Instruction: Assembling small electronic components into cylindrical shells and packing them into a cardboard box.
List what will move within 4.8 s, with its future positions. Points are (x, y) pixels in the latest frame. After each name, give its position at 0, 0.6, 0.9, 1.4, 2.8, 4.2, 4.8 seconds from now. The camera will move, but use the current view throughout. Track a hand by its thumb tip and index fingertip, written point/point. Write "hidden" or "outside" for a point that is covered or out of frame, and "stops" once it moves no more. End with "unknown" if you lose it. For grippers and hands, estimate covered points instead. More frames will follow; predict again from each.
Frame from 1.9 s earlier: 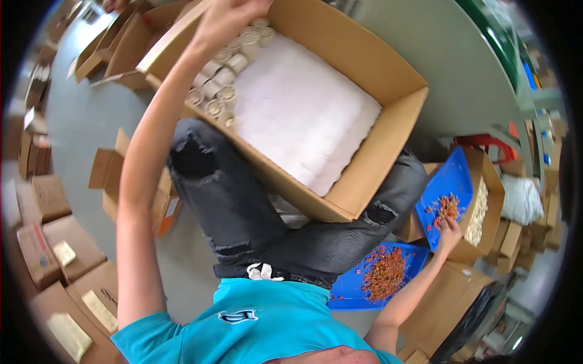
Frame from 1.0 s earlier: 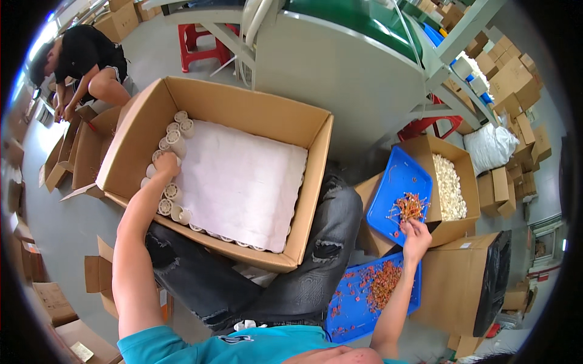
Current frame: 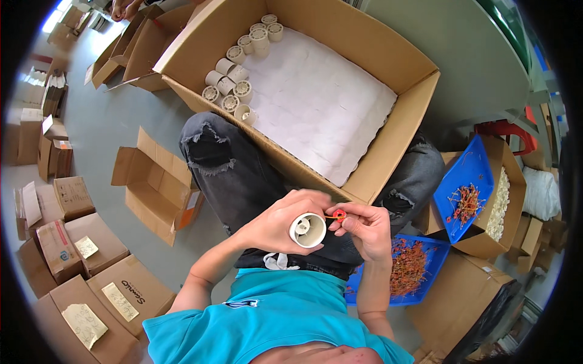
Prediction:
white cylindrical shell: (308, 230) (303, 214) (308, 213) (313, 211) (318, 213) hidden hidden
small red component with wires: (338, 216) (373, 216) (347, 214) (330, 217) hidden hidden hidden
left hand: (316, 248)/(321, 222) (324, 218)/(313, 195) (324, 216)/(315, 193) (321, 214)/(322, 187) (318, 213)/(331, 193) unknown
right hand: (342, 220)/(336, 205) (368, 221)/(376, 204) (341, 221)/(352, 205) (329, 221)/(337, 208) (316, 211)/(318, 203) (391, 199)/(415, 190) (394, 197)/(420, 188)

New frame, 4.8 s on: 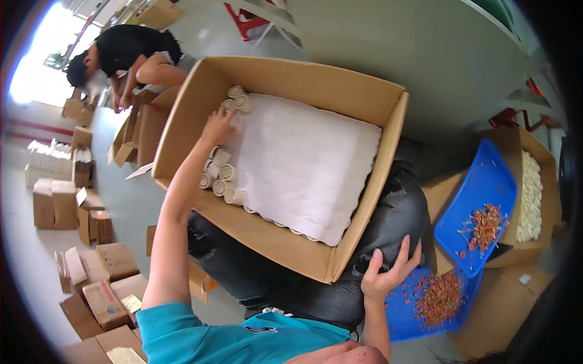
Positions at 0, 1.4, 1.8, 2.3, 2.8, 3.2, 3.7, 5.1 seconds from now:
white cylindrical shell: hidden (277, 285) (280, 288) (282, 296) (277, 297) (274, 295) (279, 286) (274, 282)
small red component with wires: hidden hidden hidden (471, 243) (322, 288) (319, 282) (308, 297) (288, 303)
left hand: (230, 130)/(233, 111) (268, 302)/(286, 265) (278, 303)/(299, 277) (292, 320)/(301, 295) (288, 311)/(290, 291) (275, 300)/(282, 286) (296, 290)/(283, 273) (292, 271)/(268, 266)
right hand: (378, 251)/(406, 235) (472, 195)/(477, 194) (487, 209)/(488, 205) (475, 248)/(474, 238) (333, 291)/(325, 280) (324, 284)/(323, 274) (305, 298)/(307, 289) (288, 310)/(289, 299)

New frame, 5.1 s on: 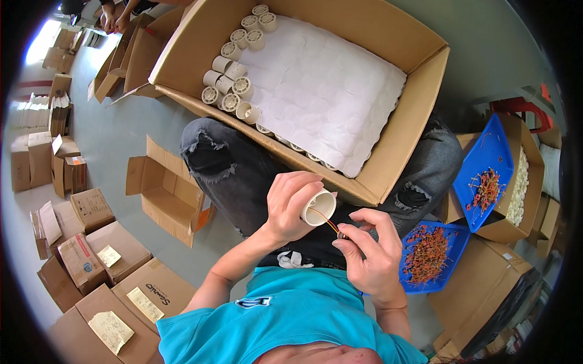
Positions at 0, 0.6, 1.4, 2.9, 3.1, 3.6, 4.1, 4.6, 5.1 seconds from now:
white cylindrical shell: (318, 207) (324, 204) (331, 214) (341, 203) (371, 105) hidden hidden hidden hidden
white cylindrical shell: (255, 39) (255, 39) (255, 39) (255, 39) (255, 39) (254, 39) (253, 39) (252, 39) (324, 43)
small red component with wires: (339, 233) (334, 214) hidden hidden (368, 102) hidden hidden hidden hidden
left hand: (334, 196)/(319, 184) (331, 205)/(328, 181) (340, 214)/(343, 192) (345, 206)/(355, 176) (378, 129)/(388, 75) unknown
right hand: (336, 242)/(344, 226) (344, 235)/(342, 219) (331, 215)/(334, 202) (351, 206)/(354, 191) (412, 185)/(432, 169) (409, 182)/(436, 168) (416, 178)/(440, 166) (420, 179)/(444, 170) (479, 174)/(483, 173)

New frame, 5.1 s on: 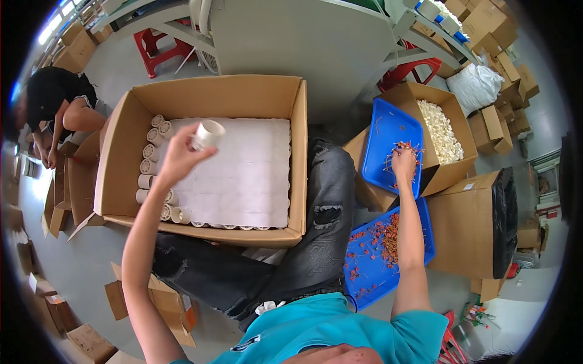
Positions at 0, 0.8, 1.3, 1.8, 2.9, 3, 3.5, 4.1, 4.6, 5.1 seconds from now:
white cylindrical shell: (208, 136) (266, 263) (261, 288) (262, 263) (273, 264) (274, 265) (274, 262) (276, 250) (262, 5) hidden
small red component with wires: hidden (376, 191) (291, 248) (303, 255) hidden hidden hidden hidden (255, 7) hidden
left hand: (212, 152)/(204, 125) (286, 280)/(280, 254) (279, 302)/(268, 278) (276, 260)/(259, 244) (279, 265)/(270, 247) (281, 267)/(273, 249) (281, 264)/(272, 245) (278, 253)/(274, 230) (270, 25)/outside outside
right hand: (391, 152)/(395, 149) (388, 194)/(383, 182) (297, 246)/(290, 239) (306, 257)/(306, 249) (274, 266)/(269, 256) (274, 268)/(269, 258) (276, 262)/(268, 255) (276, 251)/(270, 243) (327, 203)/(343, 179) (327, 207)/(342, 183)

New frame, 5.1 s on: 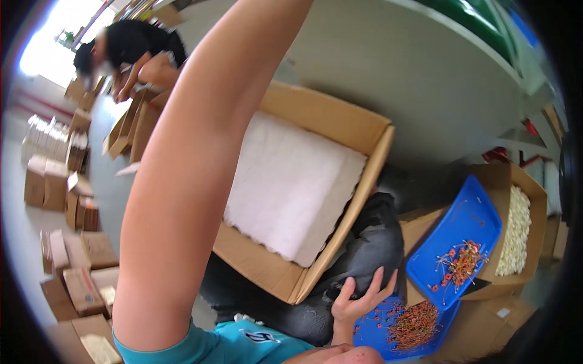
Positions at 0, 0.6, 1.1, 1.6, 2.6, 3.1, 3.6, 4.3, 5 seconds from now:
white cylindrical shell: hidden hidden (214, 136) (228, 281) (220, 318) (234, 310) (236, 305) (245, 311) (249, 309)
small red component with wires: hidden hidden hidden hidden (290, 301) (284, 323) (271, 310) hidden hidden
left hand: outside (211, 146)/(212, 129) (210, 139)/(213, 126) (219, 271)/(258, 233) (236, 338)/(248, 317) (263, 313)/(253, 296) (263, 309)/(254, 291) (267, 307)/(264, 294) (267, 302)/(263, 291)
right hand: (348, 280)/(377, 266) (353, 275)/(381, 262) (356, 273)/(384, 262) (456, 237)/(458, 238) (289, 305)/(289, 296) (285, 321)/(285, 319) (275, 310)/(271, 308) (256, 308)/(254, 301) (260, 306)/(256, 302)

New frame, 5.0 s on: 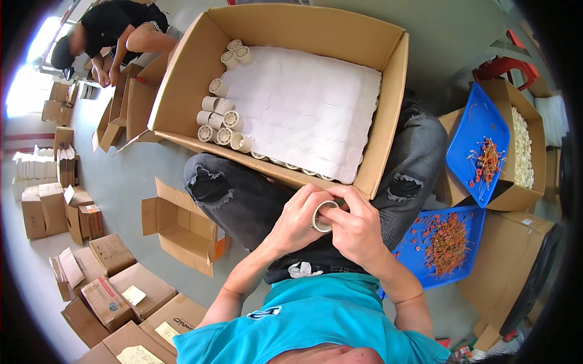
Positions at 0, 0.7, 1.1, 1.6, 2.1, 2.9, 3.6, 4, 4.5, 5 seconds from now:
white cylindrical shell: (325, 217) (330, 212) (349, 32) hidden hidden hidden hidden hidden hidden hidden
white cylindrical shell: (219, 87) (219, 87) (219, 87) (219, 87) (237, 87) (275, 89) (303, 214) (318, 225) (316, 237) (312, 222)
small red component with wires: hidden hidden hidden hidden hidden hidden (498, 133) (459, 156) (352, 204) (370, 199)
left hand: (331, 217)/(330, 198) (335, 218)/(340, 194) (359, 57)/(354, 12) unknown
right hand: (329, 219)/(325, 212) (332, 213)/(328, 205) (404, 165)/(424, 146) (401, 166)/(426, 146) (409, 165)/(432, 146) (479, 159)/(482, 154) (501, 135)/(501, 132) (467, 160)/(469, 147) (353, 209)/(350, 194) (373, 200)/(376, 187)

